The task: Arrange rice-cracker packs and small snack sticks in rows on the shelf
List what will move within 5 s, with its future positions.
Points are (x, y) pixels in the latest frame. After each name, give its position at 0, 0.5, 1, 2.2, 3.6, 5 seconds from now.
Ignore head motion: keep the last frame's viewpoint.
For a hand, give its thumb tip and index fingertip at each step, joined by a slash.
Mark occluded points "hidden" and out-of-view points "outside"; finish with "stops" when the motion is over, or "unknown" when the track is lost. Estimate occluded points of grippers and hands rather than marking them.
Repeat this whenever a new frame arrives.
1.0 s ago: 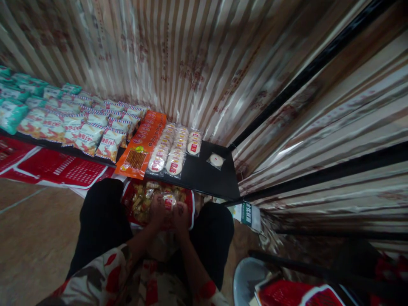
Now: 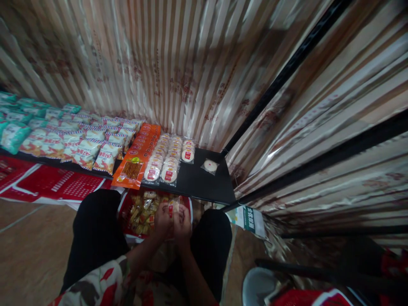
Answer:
round white rice-cracker pack with red label: (172, 211) (174, 209) (179, 204) (191, 188) (192, 175) (190, 157)
left hand: (165, 206)/(169, 206) (168, 205)/(170, 206) (171, 202)/(174, 201) (180, 190)/(183, 185) (189, 181)/(190, 176) (193, 166)/(197, 165)
right hand: (176, 210)/(177, 206) (174, 210)/(175, 206) (186, 207)/(184, 203) (199, 190)/(197, 189) (199, 178)/(198, 178) (194, 164)/(195, 164)

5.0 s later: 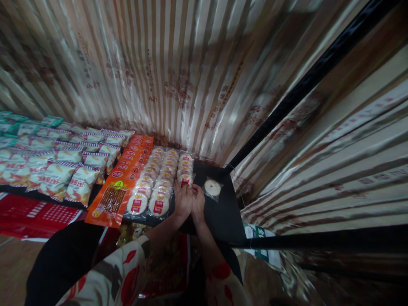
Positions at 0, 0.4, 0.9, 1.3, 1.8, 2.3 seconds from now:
left hand: (188, 191)/(193, 190) (191, 192)/(192, 184) (186, 193)/(189, 188) (187, 194)/(192, 192) (191, 194)/(196, 187) (200, 206)/(202, 197)
right hand: (189, 189)/(191, 187) (189, 189)/(191, 186) (188, 190)/(189, 186) (189, 190)/(189, 185) (189, 192)/(188, 187) (191, 205)/(190, 198)

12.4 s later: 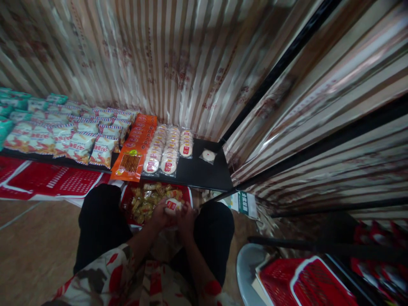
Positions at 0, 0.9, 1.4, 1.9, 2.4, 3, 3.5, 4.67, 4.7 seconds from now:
round white rice-cracker pack with red label: (173, 207) (181, 203) (183, 194) (187, 188) (190, 179) (192, 170) (191, 167) (190, 161) (190, 161)
left hand: (171, 207)/(172, 195) (178, 209)/(179, 209) (180, 198)/(179, 196) (180, 192)/(181, 192) (181, 184)/(185, 182) (189, 179)/(188, 170) (189, 177)/(189, 171) (192, 173)/(196, 169) (192, 173)/(196, 169)
right hand: (179, 209)/(184, 203) (185, 195)/(188, 191) (188, 194)/(190, 191) (195, 188)/(195, 186) (196, 180)/(197, 179) (198, 173)/(198, 171) (197, 171)/(197, 168) (195, 166)/(195, 164) (195, 166)/(195, 164)

